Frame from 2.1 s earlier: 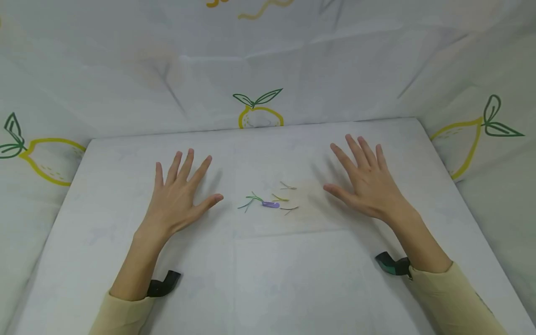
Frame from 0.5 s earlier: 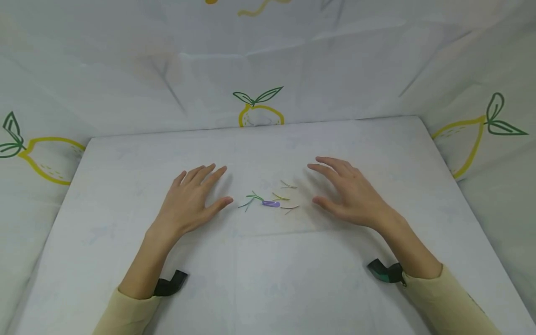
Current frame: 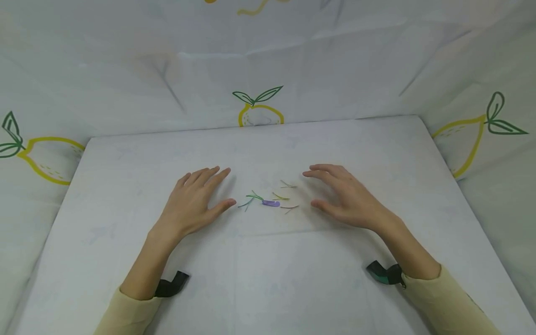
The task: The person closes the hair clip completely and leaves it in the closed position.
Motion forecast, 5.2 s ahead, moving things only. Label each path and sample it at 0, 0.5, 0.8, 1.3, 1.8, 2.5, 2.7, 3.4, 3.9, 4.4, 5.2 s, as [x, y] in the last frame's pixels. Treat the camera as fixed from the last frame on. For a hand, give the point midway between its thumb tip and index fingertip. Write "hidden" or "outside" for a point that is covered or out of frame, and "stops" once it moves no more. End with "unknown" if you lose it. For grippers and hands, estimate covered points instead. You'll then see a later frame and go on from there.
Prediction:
left hand: [237, 186] [242, 189] [243, 190] [247, 193] [252, 198] [258, 204] [260, 207] [273, 211] [281, 214] [285, 215] [289, 215]
right hand: [316, 190] [312, 194] [311, 197] [308, 201] [307, 203] [305, 206] stops

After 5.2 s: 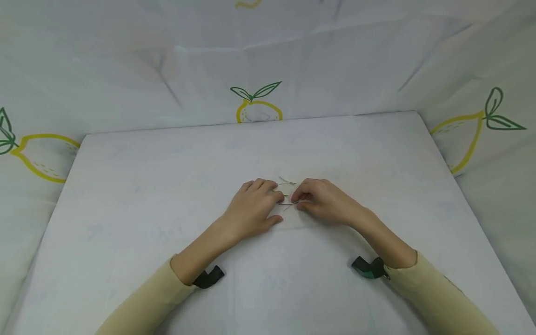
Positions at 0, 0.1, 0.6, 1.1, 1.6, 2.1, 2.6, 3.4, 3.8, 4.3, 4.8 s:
pink snap hair clip: [288, 205] [288, 205] [288, 205] [288, 206] [288, 201] [287, 194] stops
left hand: [288, 212] [288, 212] [288, 211] [288, 212] [288, 205] [284, 198] [287, 197] [286, 197] [285, 196] [289, 195] [289, 197]
right hand: [302, 205] [302, 205] [303, 206] [301, 205] [302, 201] [301, 195] stops

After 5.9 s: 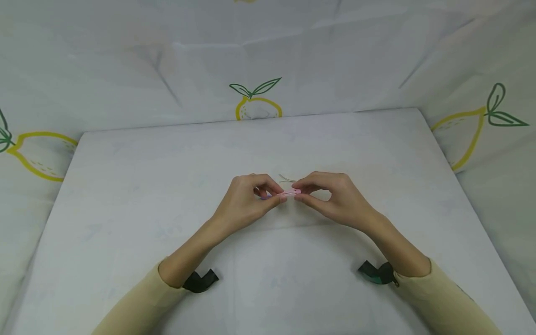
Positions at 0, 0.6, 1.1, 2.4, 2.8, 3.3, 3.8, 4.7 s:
pink snap hair clip: [290, 193] [289, 195] [290, 194] [291, 197] [291, 198] [290, 202] [290, 207] [290, 207]
left hand: [290, 199] [290, 200] [288, 201] [289, 203] [288, 205] [287, 207] [286, 211] [287, 211]
right hand: [302, 196] [303, 196] [304, 196] [305, 201] [306, 202] [305, 205] [305, 209] [305, 210]

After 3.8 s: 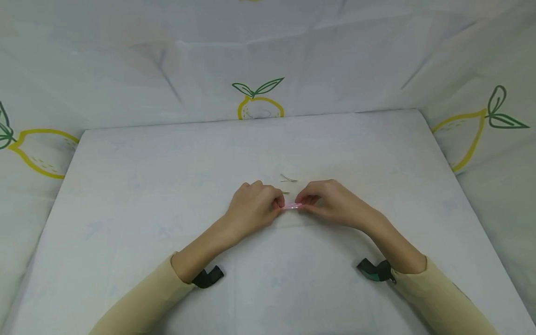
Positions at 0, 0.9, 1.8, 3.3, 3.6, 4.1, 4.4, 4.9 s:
left hand: [287, 210] [288, 211] [287, 212] [284, 194] stops
right hand: [306, 209] [306, 209] [305, 209] [301, 196] [299, 196] [295, 196] stops

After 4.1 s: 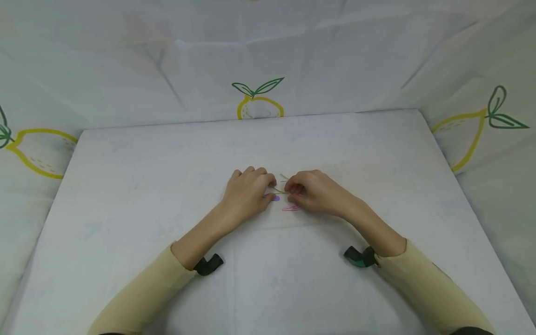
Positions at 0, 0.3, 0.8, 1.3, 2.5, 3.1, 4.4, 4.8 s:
yellow snap hair clip: [281, 192] [281, 192] [281, 192] [281, 190] [280, 187] [283, 174] stops
left hand: [281, 192] [281, 192] [281, 192] [281, 190] [280, 186] [283, 175] stops
right hand: [295, 196] [295, 196] [294, 195] [294, 194] [293, 188] [295, 175] stops

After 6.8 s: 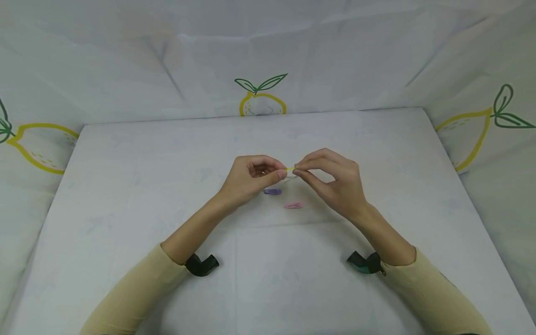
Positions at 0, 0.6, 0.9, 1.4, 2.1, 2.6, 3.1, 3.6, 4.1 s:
yellow snap hair clip: [291, 170] [293, 167] [294, 167] [294, 168] [294, 170] [293, 173] [292, 177] [293, 182] [292, 186]
left hand: [291, 174] [291, 172] [291, 173] [291, 173] [288, 174] [287, 179] [287, 182] [287, 187] [289, 192]
right hand: [303, 172] [305, 169] [306, 169] [306, 170] [308, 172] [307, 176] [306, 179] [307, 185] [306, 189]

